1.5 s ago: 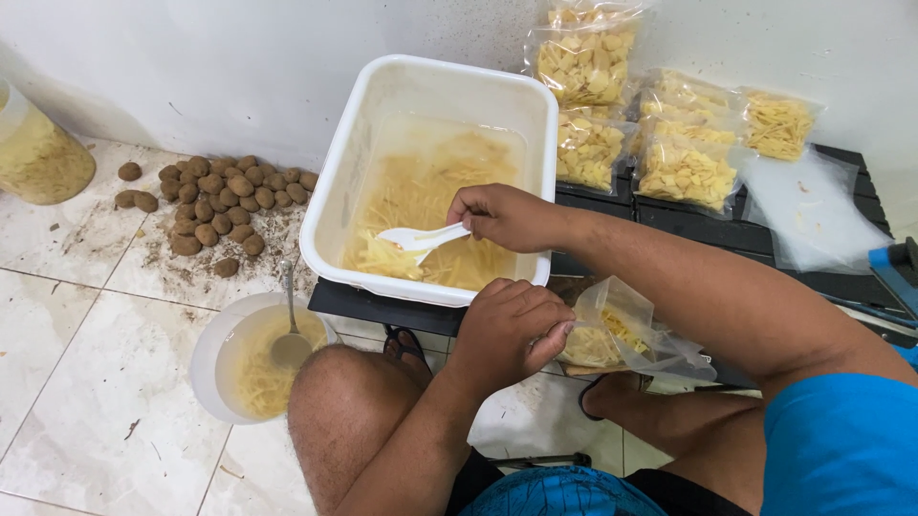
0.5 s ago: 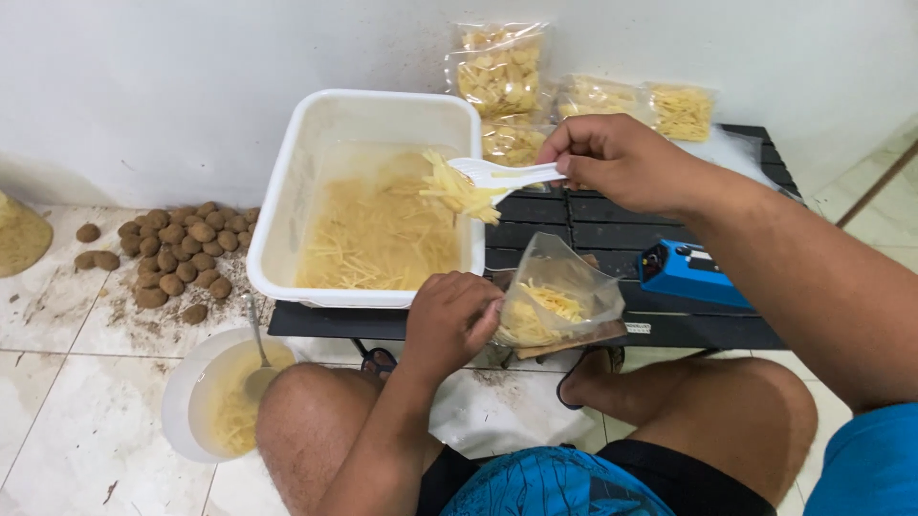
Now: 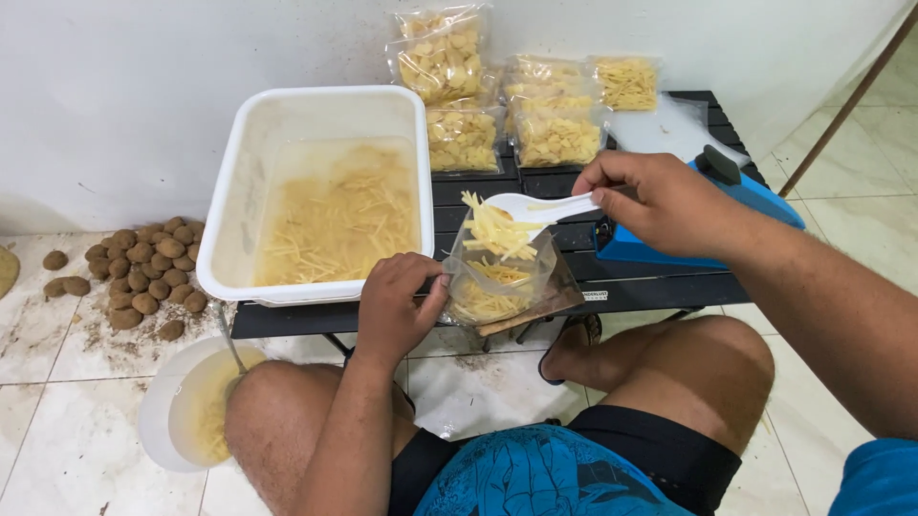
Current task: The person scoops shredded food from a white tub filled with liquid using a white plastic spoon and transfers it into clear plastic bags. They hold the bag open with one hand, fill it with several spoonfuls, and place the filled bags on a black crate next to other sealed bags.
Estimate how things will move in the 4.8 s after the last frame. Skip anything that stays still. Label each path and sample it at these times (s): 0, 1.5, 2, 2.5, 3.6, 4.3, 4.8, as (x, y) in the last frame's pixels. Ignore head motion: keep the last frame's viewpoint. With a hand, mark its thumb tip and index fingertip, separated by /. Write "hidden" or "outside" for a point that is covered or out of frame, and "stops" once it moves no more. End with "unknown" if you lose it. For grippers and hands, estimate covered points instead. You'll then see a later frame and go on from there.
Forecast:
white plastic spoon: (534, 211) (512, 254) (526, 278) (552, 164) (620, 188) (700, 135) (569, 334)
clear plastic bag of shredded potato: (498, 275) (495, 267) (498, 271) (503, 269) (520, 256) (547, 251) (486, 286)
left hand: (445, 278)/(447, 275) (449, 271)/(456, 272) (451, 272)/(456, 271) (449, 280)/(452, 279) (429, 249)/(440, 257) (522, 338)/(500, 288) (501, 387)/(463, 332)
right hand: (597, 194)/(579, 197) (531, 235)/(519, 239) (540, 258)/(534, 262) (614, 182)/(600, 179) (586, 245)/(592, 239) (673, 196)/(638, 218) (537, 383)/(530, 306)

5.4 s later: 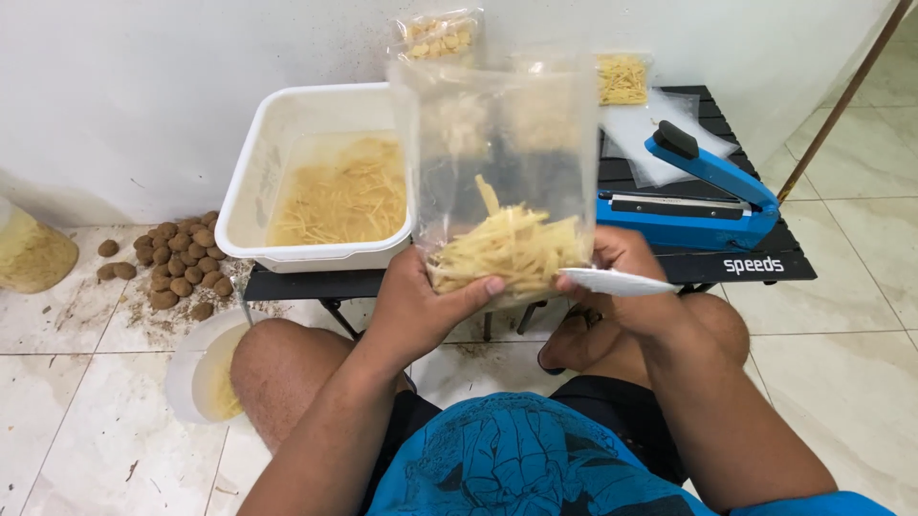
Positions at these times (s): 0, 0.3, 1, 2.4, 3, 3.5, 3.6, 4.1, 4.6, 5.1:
white plastic spoon: (617, 282) (600, 231) (664, 173) (464, 74) (352, 161) (322, 222) (321, 224) (335, 200) (310, 233) (307, 213)
clear plastic bag of shredded potato: (502, 193) (509, 197) (523, 191) (455, 210) (443, 196) (438, 203) (443, 205) (443, 206) (436, 213) (439, 213)
left hand: (503, 292)/(486, 255) (502, 282)/(492, 245) (450, 229)/(453, 216) (415, 225)/(414, 223) (407, 226)/(400, 229) (405, 228)/(401, 234) stops
right hand: (535, 290)/(543, 264) (557, 275)/(552, 226) (572, 224)/(567, 217) (495, 78)/(487, 123) (370, 131)/(369, 140) (332, 206)/(330, 215) (331, 210)/(330, 215) (351, 174)/(351, 180) (324, 215)/(320, 223) (328, 195)/(320, 199)

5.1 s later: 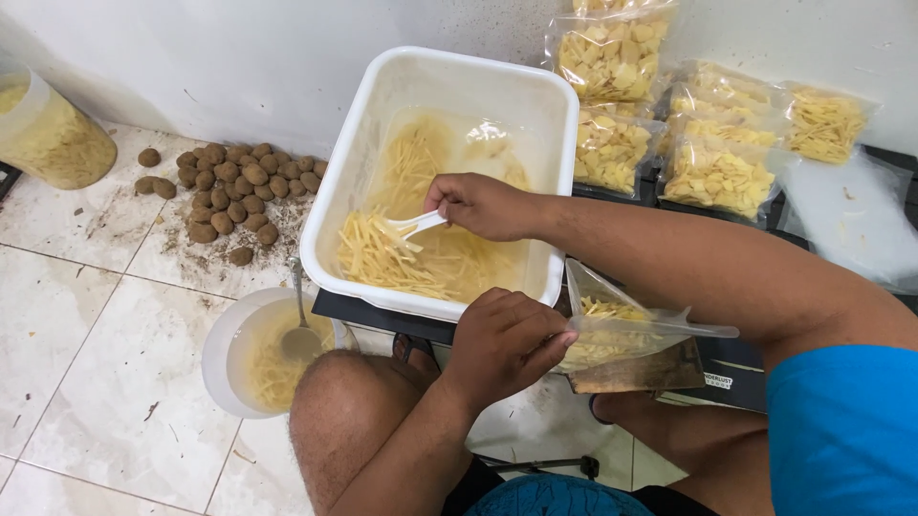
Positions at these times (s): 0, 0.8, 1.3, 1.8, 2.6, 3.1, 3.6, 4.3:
white plastic spoon: (412, 226) (441, 255) (434, 243) (428, 244) (563, 191) (640, 226) (454, 251) (457, 219)
clear plastic bag of shredded potato: (625, 321) (632, 330) (626, 327) (625, 329) (627, 323) (637, 341) (622, 335) (614, 332)
right hand: (443, 209)/(431, 211) (471, 239)/(463, 242) (470, 224)/(458, 232) (470, 221)/(457, 226) (641, 165)/(622, 170) (715, 212)/(691, 209) (500, 218)/(488, 222) (511, 187)/(498, 189)

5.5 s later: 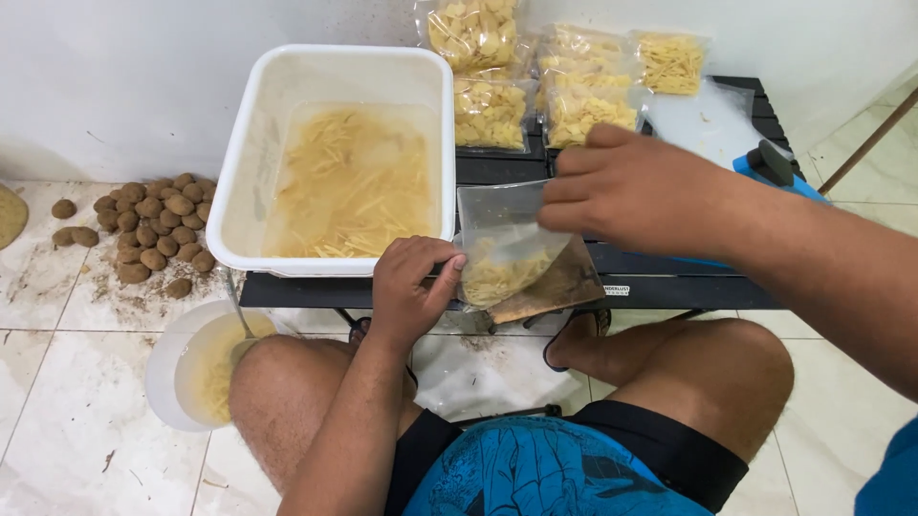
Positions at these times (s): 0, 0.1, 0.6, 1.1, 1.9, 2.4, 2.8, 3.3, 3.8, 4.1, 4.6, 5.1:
white plastic spoon: (522, 247) (522, 260) (522, 234) (507, 243) (517, 259) (501, 256) (495, 247) (488, 242) (477, 69) (425, 90) (317, 86) (316, 77)
clear plastic bag of shredded potato: (509, 251) (507, 251) (512, 238) (505, 243) (501, 247) (485, 250) (486, 253) (488, 250) (495, 234) (499, 238) (490, 222) (500, 233)
left hand: (461, 258)/(462, 261) (467, 255)/(470, 254) (469, 232)/(477, 230) (469, 238)/(476, 237) (456, 234)/(464, 229) (451, 229)/(460, 227) (451, 232)/(460, 229) (444, 229)/(452, 224) (443, 233)/(452, 222) (446, 235)/(456, 223) (446, 227)/(453, 219) (450, 236)/(454, 225)
right hand: (572, 217)/(562, 221) (544, 230)/(545, 231) (557, 198)/(542, 203) (522, 208)/(517, 212) (541, 232)/(523, 235) (529, 247)/(514, 246) (504, 227)/(501, 223) (516, 231)/(515, 225) (523, 13)/(518, 18) (437, 45)/(432, 58) (314, 44)/(313, 54) (464, 72)/(452, 80)

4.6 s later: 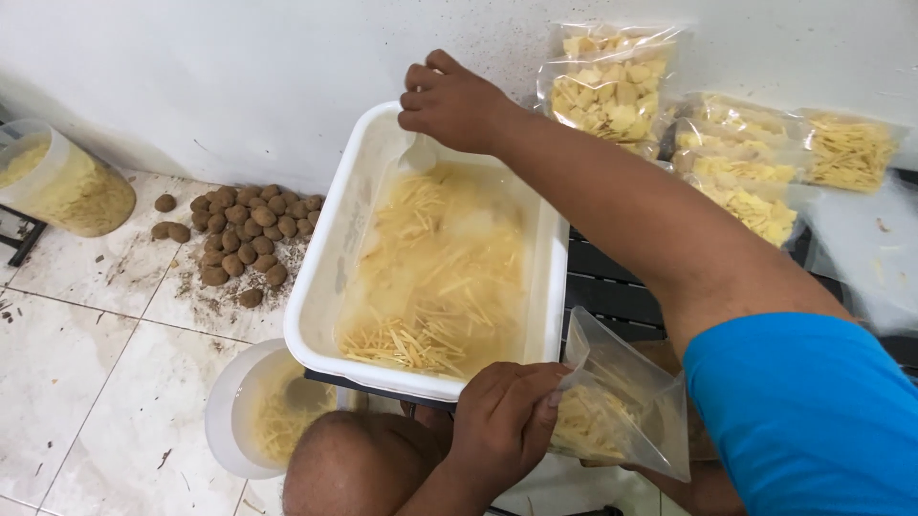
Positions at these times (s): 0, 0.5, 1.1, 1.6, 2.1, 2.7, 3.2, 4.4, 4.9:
clear plastic bag of shredded potato: (614, 401) (620, 404) (733, 515) outside outside outside outside (856, 149) outside
left hand: (556, 395)/(563, 377) (555, 395)/(560, 374) (598, 515)/(585, 476) outside outside outside outside (824, 146)/(825, 129) outside
right hand: (424, 108)/(420, 119) (606, 195)/(586, 196) (812, 486)/(814, 479) outside outside outside outside (855, 195)/(869, 190) outside

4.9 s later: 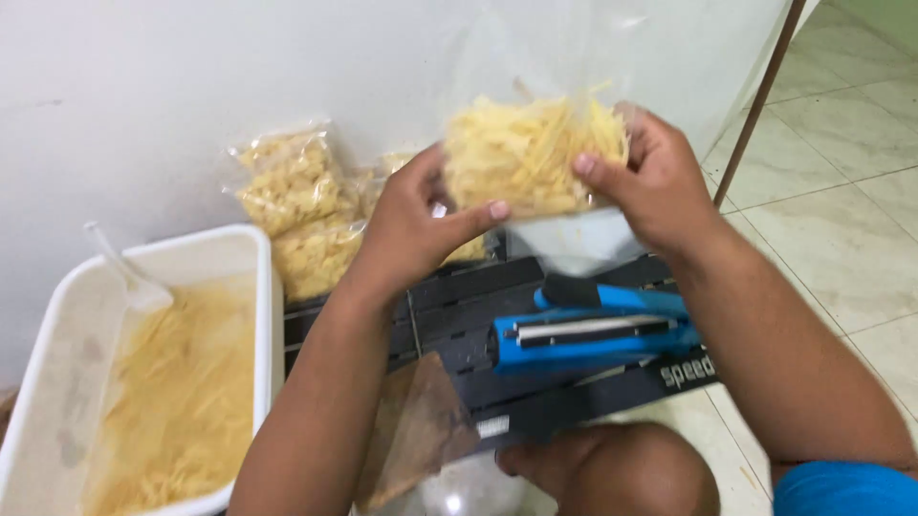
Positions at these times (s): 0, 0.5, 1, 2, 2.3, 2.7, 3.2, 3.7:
white plastic spoon: (129, 277) (129, 277) (129, 277) (129, 277) (144, 300) (142, 386) (143, 411) (240, 295)
clear plastic bag of shredded potato: (535, 126) (337, 483) outside outside outside outside outside outside
left hand: (507, 206)/(487, 154) outside/(310, 501) outside outside outside outside outside outside
right hand: (569, 159)/(573, 143) outside/(356, 497) outside (142, 271)/(113, 270) (116, 245)/(105, 253) (145, 325)/(150, 326) (147, 375)/(155, 373) (235, 271)/(254, 268)

